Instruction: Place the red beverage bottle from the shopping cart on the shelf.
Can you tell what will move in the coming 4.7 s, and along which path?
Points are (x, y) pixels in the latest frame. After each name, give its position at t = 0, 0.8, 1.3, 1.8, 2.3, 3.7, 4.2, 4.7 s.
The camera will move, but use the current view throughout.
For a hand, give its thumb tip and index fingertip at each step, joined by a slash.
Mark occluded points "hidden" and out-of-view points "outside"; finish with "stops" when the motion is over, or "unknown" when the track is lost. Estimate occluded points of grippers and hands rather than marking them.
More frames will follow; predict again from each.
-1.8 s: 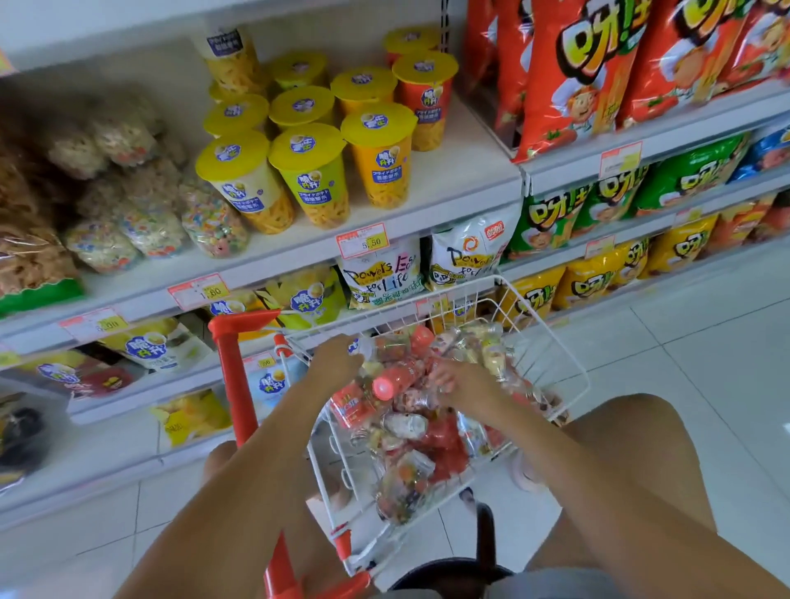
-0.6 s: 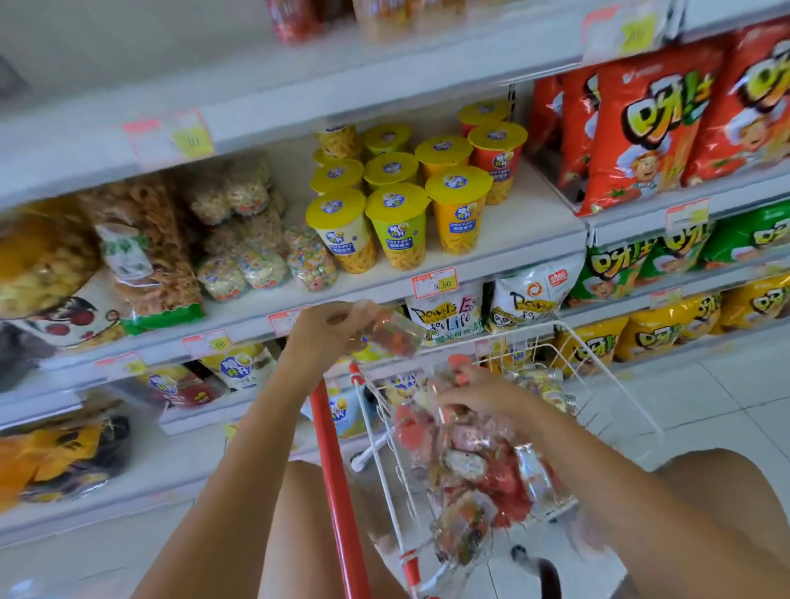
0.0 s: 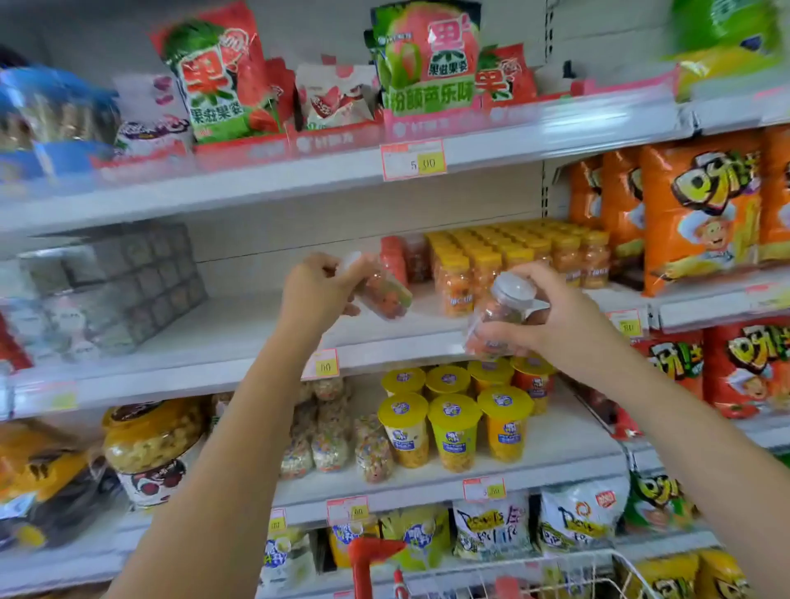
clear candy jar with white cap: (380, 289) (389, 294) (390, 293) (384, 291) (384, 291) (417, 270) (419, 269) (424, 274)
clear candy jar with white cap: (497, 315) (437, 263) (427, 256) (418, 274) (417, 269) hidden hidden hidden
left hand: (372, 255)/(354, 276) (385, 319)/(388, 307) (406, 304)/(388, 296) (395, 319)/(387, 306) (395, 316)/(389, 307) (398, 300)/(388, 304) (408, 290)/(381, 295) (458, 380)/(430, 415)
right hand: (477, 334)/(493, 291) (423, 256)/(437, 243) (411, 245)/(423, 228) (399, 272)/(411, 250) (417, 270)/(415, 245) (420, 271)/(410, 250) (411, 263)/(410, 243) (462, 342)/(489, 341)

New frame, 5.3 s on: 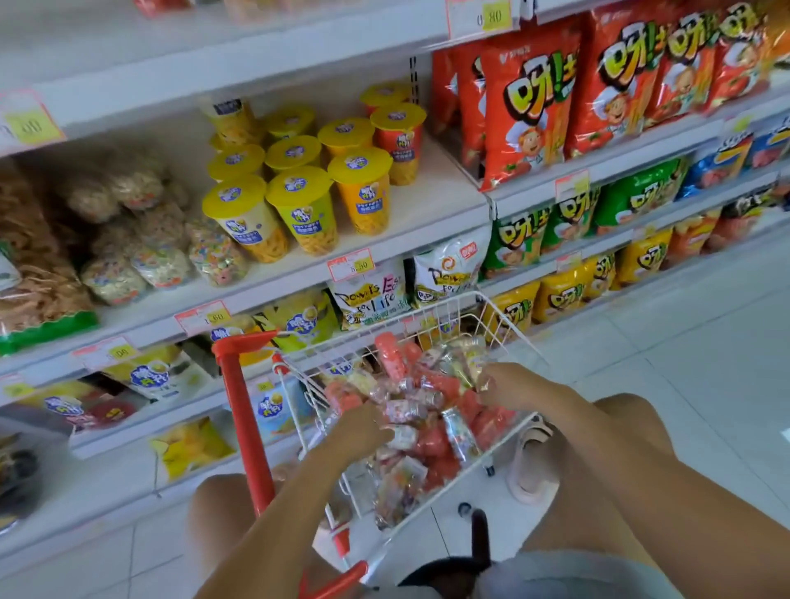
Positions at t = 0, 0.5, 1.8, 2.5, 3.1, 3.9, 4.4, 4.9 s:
small red bottle: hidden hidden (535, 371) (521, 339) outside outside outside outside
small red bottle: hidden hidden hidden (456, 392) outside outside outside outside
left hand: (394, 431)/(388, 428) (416, 438)/(394, 444) (490, 402)/(474, 401) (460, 401)/(459, 384) outside outside (42, 26)/outside (50, 18)/outside
right hand: (474, 399)/(481, 387) (489, 409)/(481, 387) (549, 370)/(543, 357) (529, 344)/(532, 319) outside outside outside outside

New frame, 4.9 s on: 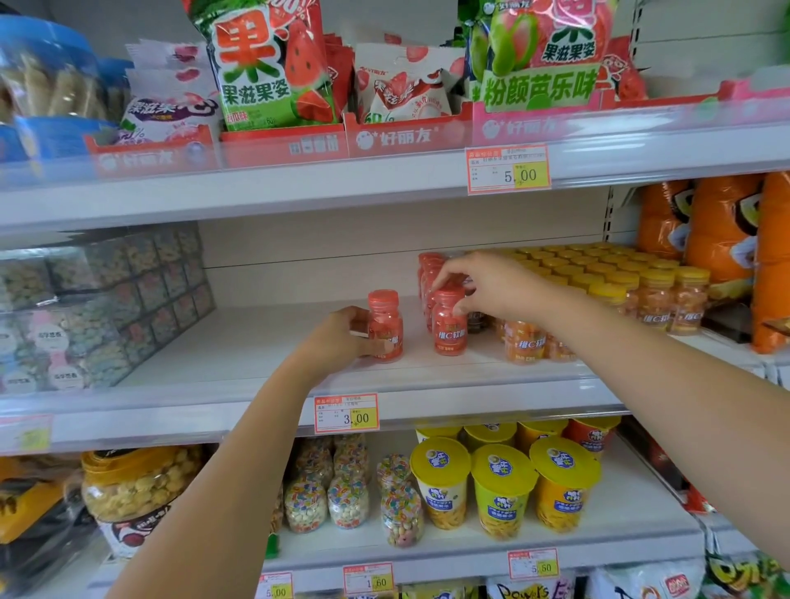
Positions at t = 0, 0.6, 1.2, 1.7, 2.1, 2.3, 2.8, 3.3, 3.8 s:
small red bottle: (384, 325) (387, 317) (408, 281) stops
small red bottle: hidden hidden hidden hidden hidden hidden outside outside (536, 583)
left hand: (394, 347)/(380, 320) (394, 341)/(377, 319) (416, 301)/(404, 303) (415, 297)/(394, 300) (421, 335)/(421, 348) (474, 477)/(454, 513) outside outside outside
right hand: (453, 311)/(431, 284) (455, 298)/(442, 283) (462, 348)/(457, 362) (463, 349)/(459, 361) (474, 372)/(469, 363) (545, 500)/(547, 498) outside outside outside/(646, 562)

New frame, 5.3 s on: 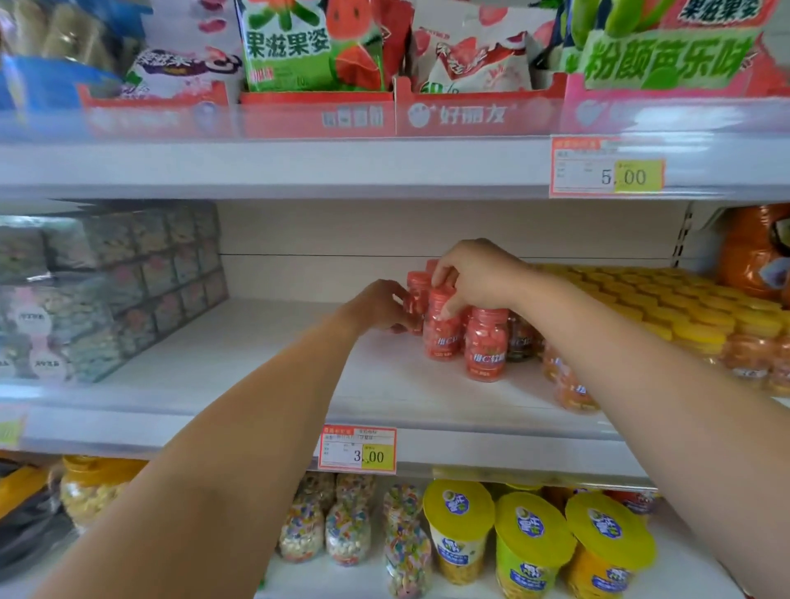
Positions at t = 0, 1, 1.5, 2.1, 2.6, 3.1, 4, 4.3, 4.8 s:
small red bottle: (418, 301) (431, 288) (431, 284) hidden hidden hidden hidden hidden hidden
small red bottle: (443, 324) (441, 308) (442, 307) (442, 308) stops
left hand: (415, 329)/(411, 313) (423, 320)/(422, 315) (426, 317)/(420, 315) (448, 325)/(433, 320) (441, 334)/(428, 324) (517, 486)/(471, 542) outside outside outside
right hand: (439, 317)/(430, 284) (442, 299)/(434, 275) (444, 265)/(446, 267) (432, 275)/(433, 264) (425, 252)/(446, 265) (531, 415)/(613, 452) outside outside outside

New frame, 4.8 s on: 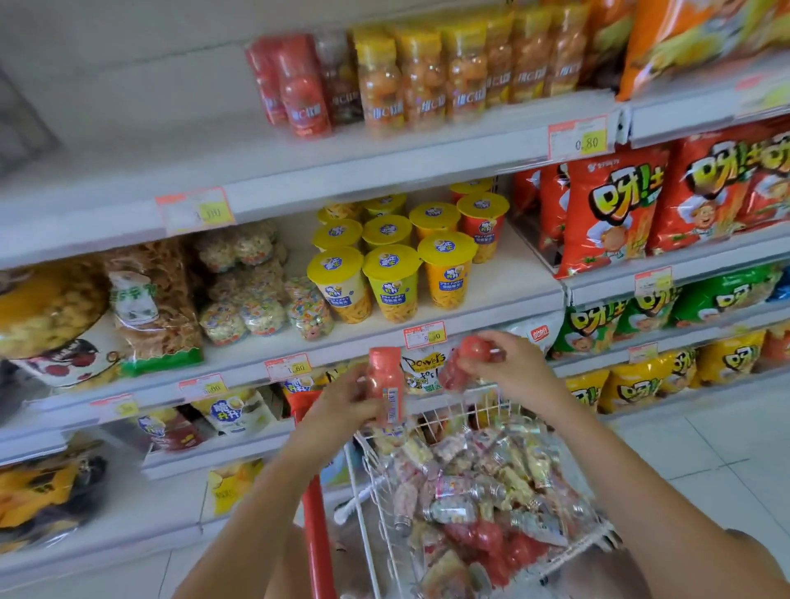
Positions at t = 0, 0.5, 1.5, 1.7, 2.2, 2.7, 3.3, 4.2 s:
small red bottle: (388, 387) (168, 118) (225, 108) (249, 98) hidden hidden hidden hidden
small red bottle: (467, 363) (233, 67) (238, 102) (243, 103) (243, 105) (264, 104) (251, 94) (251, 94)
left hand: (393, 416)/(388, 380) (215, 133)/(189, 111) (234, 140)/(231, 122) (249, 130)/(250, 111) (249, 127)/(252, 114) (272, 128)/(251, 123) (325, 273)/(299, 312) (483, 540)/(489, 505)
right hand: (455, 362)/(461, 342) (271, 69)/(244, 5) (244, 83)/(224, 57) (247, 83)/(226, 52) (244, 102)/(221, 66) (264, 87)/(237, 56) (342, 242)/(375, 238) (523, 545)/(519, 543)

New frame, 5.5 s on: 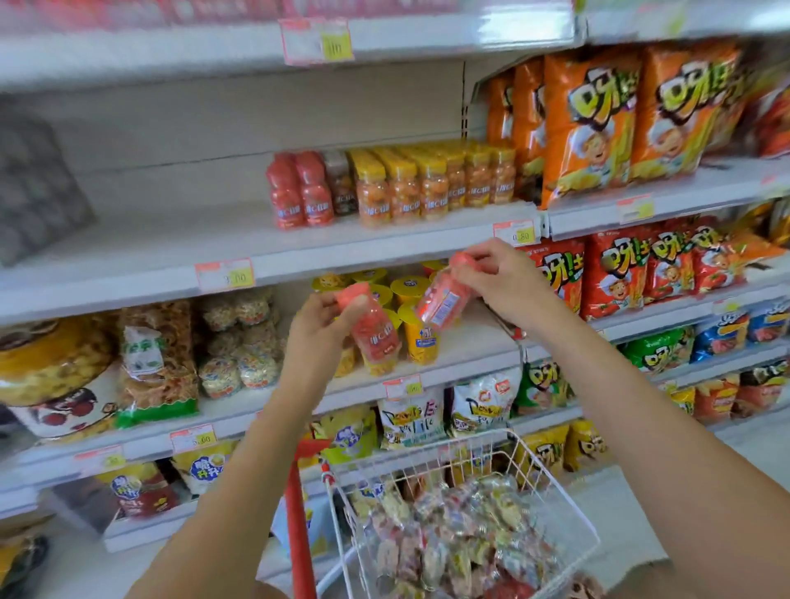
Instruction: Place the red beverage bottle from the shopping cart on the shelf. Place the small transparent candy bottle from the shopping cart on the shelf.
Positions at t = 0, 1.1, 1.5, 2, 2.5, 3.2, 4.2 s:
small red bottle: (369, 321) (279, 207) stops
small red bottle: (447, 294) (312, 200) stops
left hand: (363, 299)/(358, 298) (274, 189)/(279, 187) (292, 219)/(277, 212) (292, 226)/(278, 212) (336, 300)/(335, 330) (432, 536)/(428, 516) (415, 440)/(409, 446)
right hand: (449, 263)/(456, 254) (293, 189)/(308, 164) (310, 217)/(334, 199) (309, 216)/(320, 200) (353, 267)/(365, 270) (499, 534)/(499, 506) (468, 457)/(481, 461)

